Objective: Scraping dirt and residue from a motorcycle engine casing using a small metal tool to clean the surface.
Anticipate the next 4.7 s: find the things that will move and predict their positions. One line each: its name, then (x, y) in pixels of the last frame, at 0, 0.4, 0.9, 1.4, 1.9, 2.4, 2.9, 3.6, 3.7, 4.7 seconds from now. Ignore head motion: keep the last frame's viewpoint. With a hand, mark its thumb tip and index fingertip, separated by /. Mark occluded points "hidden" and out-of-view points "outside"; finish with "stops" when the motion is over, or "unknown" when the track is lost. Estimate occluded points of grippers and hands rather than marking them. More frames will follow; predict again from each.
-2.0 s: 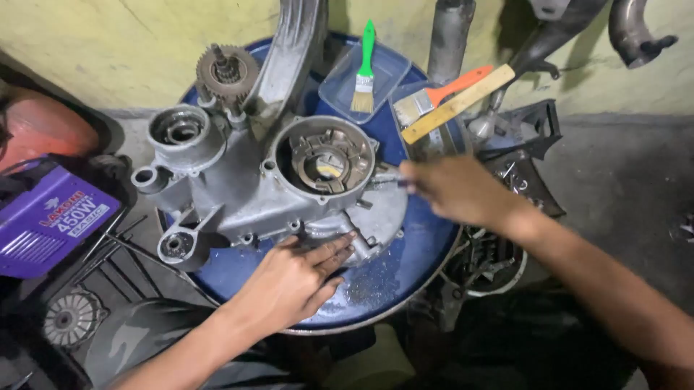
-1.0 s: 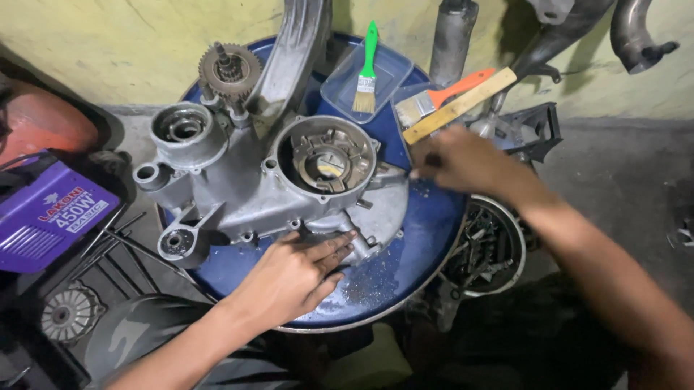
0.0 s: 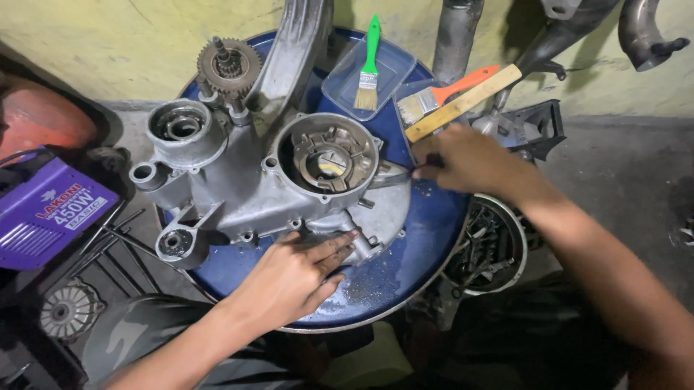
small black wire brush: (418, 166) (404, 171) (414, 165) (405, 175) (405, 173) (400, 175) (419, 187) (421, 205) (413, 227) (422, 190)
left hand: (344, 280)/(345, 257) (342, 283)/(344, 255) (341, 282)/(347, 251) (342, 281)/(349, 248) (344, 279)/(345, 255) (342, 281)/(348, 253) (337, 280)/(347, 246) (338, 277)/(352, 242) stops
right hand: (420, 177)/(422, 171) (411, 176)/(422, 173) (415, 172)/(420, 168) (405, 182)/(429, 184) (407, 178)/(419, 177) (401, 181)/(422, 184) (423, 201)/(426, 207) (427, 214)/(429, 227) (419, 223)/(435, 238) (448, 218)/(434, 212)

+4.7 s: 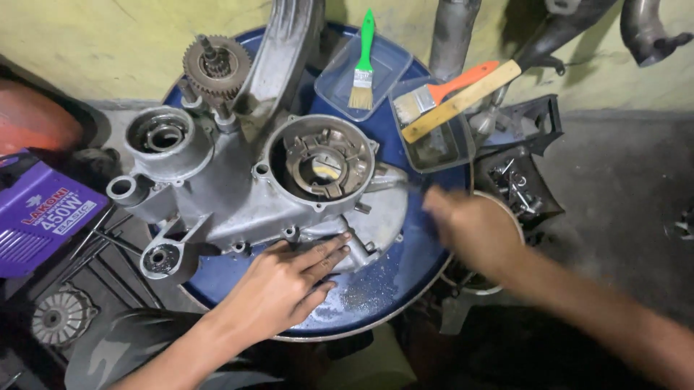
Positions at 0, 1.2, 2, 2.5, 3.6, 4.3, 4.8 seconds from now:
small black wire brush: (419, 192) (403, 240) (406, 212) (410, 195) (399, 221) (412, 201) (395, 239)
right hand: (445, 220)/(431, 214) (401, 248)/(423, 255) (418, 213)/(414, 220) (429, 228)/(417, 206) (412, 228)/(396, 225) (416, 222)/(417, 233) (398, 243)/(413, 263)

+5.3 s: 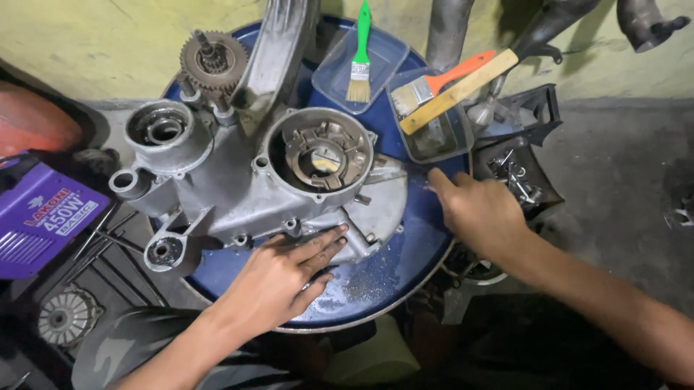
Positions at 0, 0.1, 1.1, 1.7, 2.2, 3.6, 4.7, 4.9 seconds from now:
small black wire brush: (427, 184) (409, 220) (382, 213) (412, 162) (392, 175) (410, 165) (409, 163) (418, 165)
right hand: (452, 192)/(443, 185) (413, 228)/(424, 243) (390, 222)/(410, 223) (414, 165)/(411, 162) (396, 176)/(394, 176) (415, 173)/(413, 168) (416, 167)/(413, 164) (426, 171)/(423, 169)

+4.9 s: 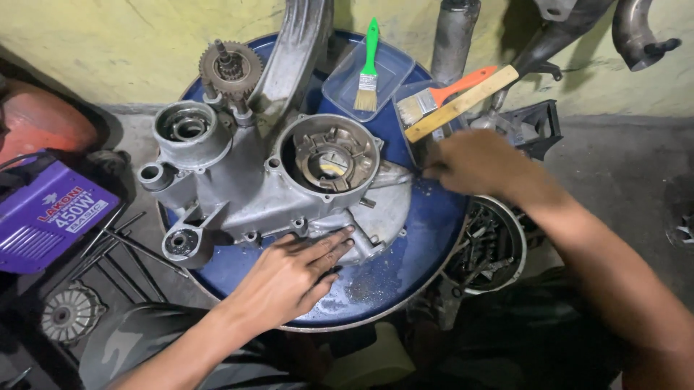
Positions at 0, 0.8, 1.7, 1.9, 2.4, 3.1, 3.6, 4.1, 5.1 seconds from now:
small black wire brush: (423, 170) (407, 168) (415, 160) (421, 161) (424, 160) (425, 158) (420, 164) (410, 161) (425, 172)
right hand: (431, 176)/(428, 174) (430, 170)/(399, 171) (435, 162)/(414, 155) (432, 166)/(415, 168) (432, 163)/(420, 155) (434, 161)/(421, 157) (425, 168)/(415, 165) (418, 166)/(405, 159) (430, 179)/(422, 169)

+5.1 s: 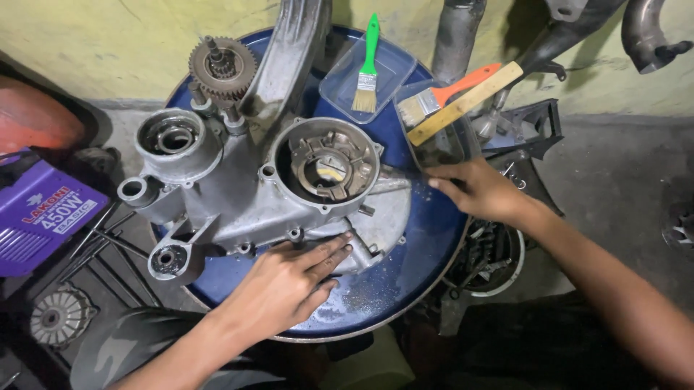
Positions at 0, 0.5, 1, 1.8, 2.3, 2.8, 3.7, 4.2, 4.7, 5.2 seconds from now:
small black wire brush: (425, 177) (430, 220) (403, 247) (418, 245) (417, 241) (411, 229) (318, 234) (242, 238) (243, 254) (199, 286)
left hand: (336, 283)/(349, 249) (331, 283)/(346, 248) (316, 274)/(328, 263) (355, 305)/(353, 289) (331, 273)/(333, 268) (331, 271)/(335, 261) (333, 271)/(336, 267) (334, 274)/(335, 273) (330, 276)/(316, 266) (256, 291)/(268, 286)
right hand: (431, 184)/(422, 173) (439, 231)/(422, 216) (412, 262)/(406, 244) (425, 255)/(421, 248) (428, 247)/(425, 241) (424, 242)/(415, 231) (275, 213)/(295, 216) (274, 236)/(267, 242) (263, 256)/(257, 253) (232, 300)/(235, 301)

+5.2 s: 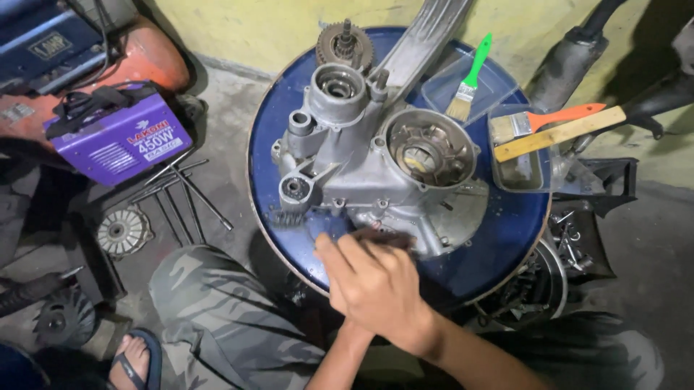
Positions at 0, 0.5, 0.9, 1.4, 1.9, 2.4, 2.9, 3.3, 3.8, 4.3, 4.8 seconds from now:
small black wire brush: (306, 226) (368, 228) (503, 195) (504, 191) (552, 183) (532, 191) (491, 195) (510, 191) (488, 203) (480, 202) (494, 191)
left hand: (351, 245)/(358, 246) (397, 256)/(406, 262) (411, 251)/(416, 250) (408, 249)/(412, 249) (408, 249)/(412, 248) (407, 249)/(414, 249) (409, 250)/(414, 249) (410, 249)/(416, 249) (411, 251)/(417, 250) (421, 258)/(425, 255) (424, 256)/(428, 254)
right hand: (330, 247)/(330, 249) (400, 242)/(394, 248) (512, 194)/(507, 200) (535, 198)/(512, 202) (556, 191)/(548, 175) (539, 192)/(533, 184) (505, 199)/(494, 197) (527, 197)/(505, 195) (503, 207)/(491, 204) (501, 203)/(488, 214) (511, 199)/(496, 195)

